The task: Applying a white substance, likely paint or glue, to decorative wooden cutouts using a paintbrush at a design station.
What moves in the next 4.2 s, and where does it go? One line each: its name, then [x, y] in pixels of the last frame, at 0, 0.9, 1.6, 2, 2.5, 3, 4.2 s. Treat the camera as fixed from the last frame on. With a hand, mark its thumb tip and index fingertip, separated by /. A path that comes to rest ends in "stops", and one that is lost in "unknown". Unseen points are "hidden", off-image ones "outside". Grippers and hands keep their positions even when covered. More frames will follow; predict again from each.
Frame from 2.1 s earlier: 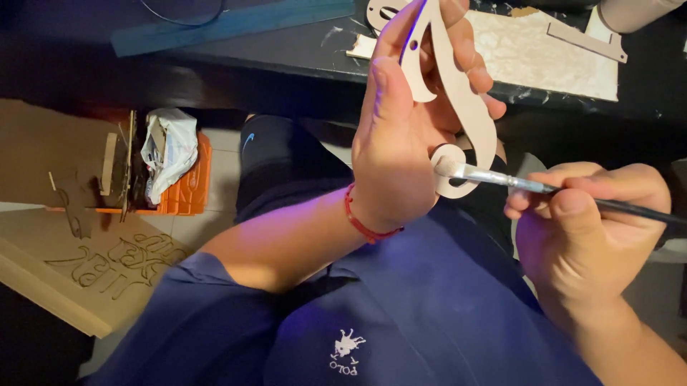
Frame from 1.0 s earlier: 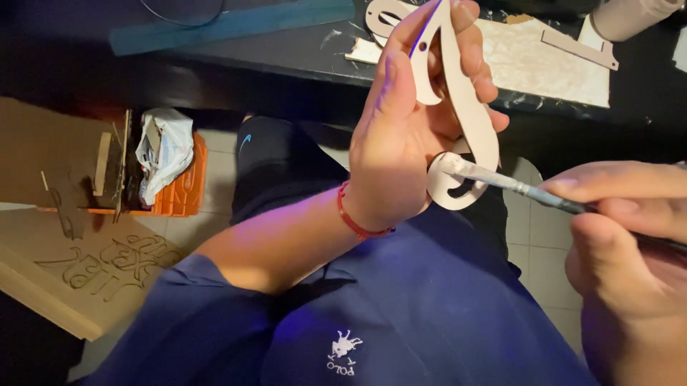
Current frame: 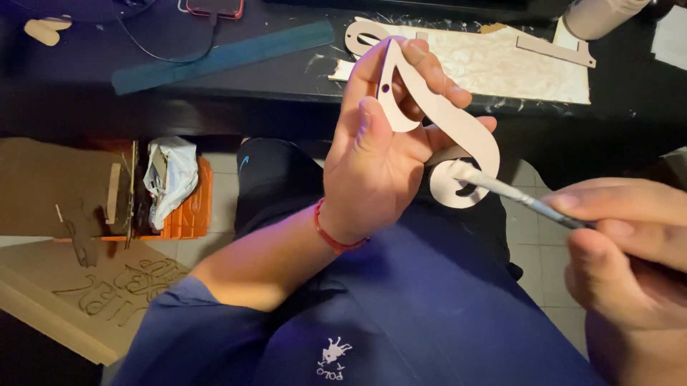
ornate wooden J-shaped cutout: [445, 115] [443, 114] [448, 111] [445, 109] [446, 105] [448, 109] [374, 101]
black-handled paintbrush: [574, 223] [599, 234] [582, 221] [575, 215] [576, 212] [571, 229] outside
left hand: [374, 108]/[402, 45] [374, 96]/[401, 42] [379, 82]/[422, 35] [373, 70]/[421, 26] [380, 73]/[420, 28] [380, 70]/[433, 26] [317, 74]/[343, 45]
right hand: [586, 236]/[617, 238] [616, 246]/[593, 231] [595, 233]/[602, 216] [589, 220]/[599, 215] [589, 219]/[577, 217] [587, 226]/[596, 222] outside

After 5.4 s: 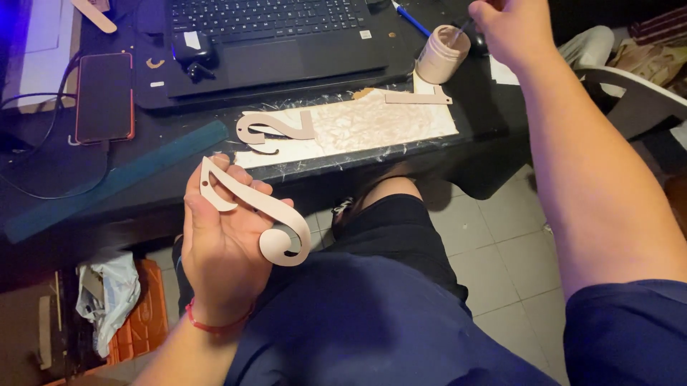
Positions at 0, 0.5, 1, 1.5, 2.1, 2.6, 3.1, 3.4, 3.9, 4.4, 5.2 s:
ornate wooden J-shaped cutout: [258, 199] [251, 203] [279, 191] [303, 184] [298, 187] [299, 192] [299, 197] [296, 198] [295, 195] [299, 198] [308, 198]
black-handled paintbrush: [469, 21] [492, 12] [524, 44] [441, 244] [411, 296] [442, 279] [446, 266] [439, 265] [448, 270] [432, 273] [417, 268]
left hand: [188, 192]/[219, 159] [182, 198]/[214, 162] [218, 186]/[235, 152] [240, 177]/[274, 133] [235, 180]/[261, 136] [232, 181]/[267, 138] [237, 185]/[274, 139] [233, 186]/[274, 142] [230, 183]/[269, 140] [236, 185]/[276, 139] [241, 181]/[275, 137]
right hand: [476, 7]/[479, 19] outside/[521, 1] [538, 28]/[553, 32] [461, 255]/[476, 244] [421, 314]/[427, 309] [454, 293]/[467, 293] [466, 283]/[476, 280] [449, 275]/[470, 285] [464, 285]/[469, 278] [446, 282]/[466, 277] [444, 278]/[457, 286]

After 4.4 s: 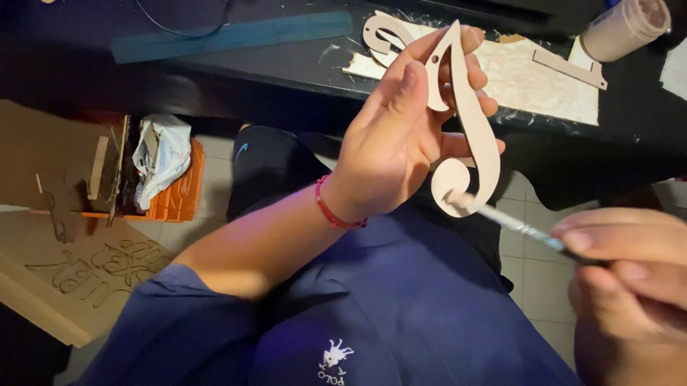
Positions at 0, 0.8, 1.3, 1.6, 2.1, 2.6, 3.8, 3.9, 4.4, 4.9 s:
ornate wooden J-shaped cutout: [470, 114] [475, 118] [477, 119] [473, 117] [474, 118] [474, 120] [462, 141] [465, 145] [465, 155] [472, 169]
black-handled paintbrush: [571, 253] [545, 242] [547, 252] [593, 261] [599, 265] [605, 235] [603, 246] [571, 258] [587, 226] [601, 198]
left hand: [417, 68]/[471, 33] [417, 68]/[466, 31] [418, 65]/[466, 33] [414, 65]/[461, 36] [417, 70]/[461, 36] [414, 64]/[462, 32] [413, 80]/[475, 61] [417, 85]/[480, 65] [426, 90]/[490, 82] [441, 104]/[504, 104]
right hand: [588, 269]/[623, 271] [571, 264]/[604, 276] [576, 274]/[594, 276] [617, 282]/[601, 256] [626, 285]/[611, 261] [646, 253]/[630, 250] [662, 283]/[641, 254] [624, 295]/[626, 280] [624, 250]/[624, 245] [617, 212]/[621, 204]

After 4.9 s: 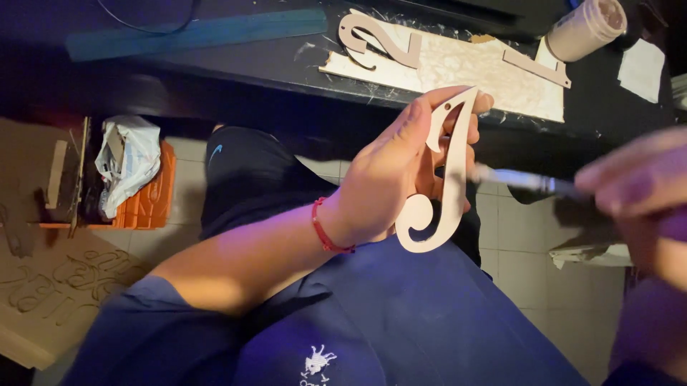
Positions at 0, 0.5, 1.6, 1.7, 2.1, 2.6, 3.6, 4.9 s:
ornate wooden J-shaped cutout: [456, 166] [458, 175] [458, 186] [460, 192] [462, 197] [462, 203] [463, 194] [464, 197]
black-handled paintbrush: [576, 191] [557, 168] [557, 214] [568, 211] [592, 164] [581, 175] [551, 262] [541, 268]
left hand: [425, 102]/[485, 101] [435, 114]/[491, 114] [441, 126]/[481, 128] [445, 128]/[483, 141] [456, 135]/[483, 160] [453, 137]/[481, 159] [446, 122]/[452, 168] [447, 131]/[488, 126]
right hand: [591, 204]/[595, 196] [584, 188]/[603, 214] [598, 246]/[612, 237] [588, 231]/[612, 215] [628, 162]/[662, 139] [610, 170]/[619, 192] [561, 280]/[586, 280] [552, 291]/[551, 268]

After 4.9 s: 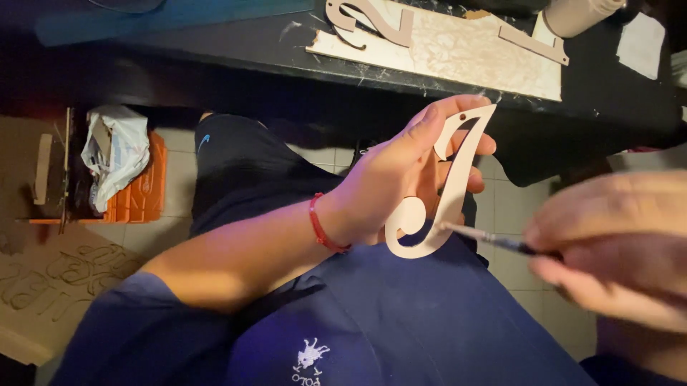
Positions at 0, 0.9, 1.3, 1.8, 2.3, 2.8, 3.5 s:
ornate wooden J-shaped cutout: [457, 180] [445, 157] [445, 154] [444, 157] [443, 160] stops
black-handled paintbrush: [537, 252] [547, 244] [556, 207] [546, 232] [521, 223] [532, 241] [534, 274]
left hand: [439, 110]/[483, 104] [410, 84]/[481, 96] [410, 85]/[479, 97] [408, 88]/[479, 99] [416, 91]/[476, 104] stops
right hand: [549, 275]/[548, 252] [576, 263]/[562, 234] [579, 222]/[572, 201] [572, 237]/[562, 215] [549, 231]/[540, 207] [556, 265]/[563, 247] [560, 314]/[577, 291]

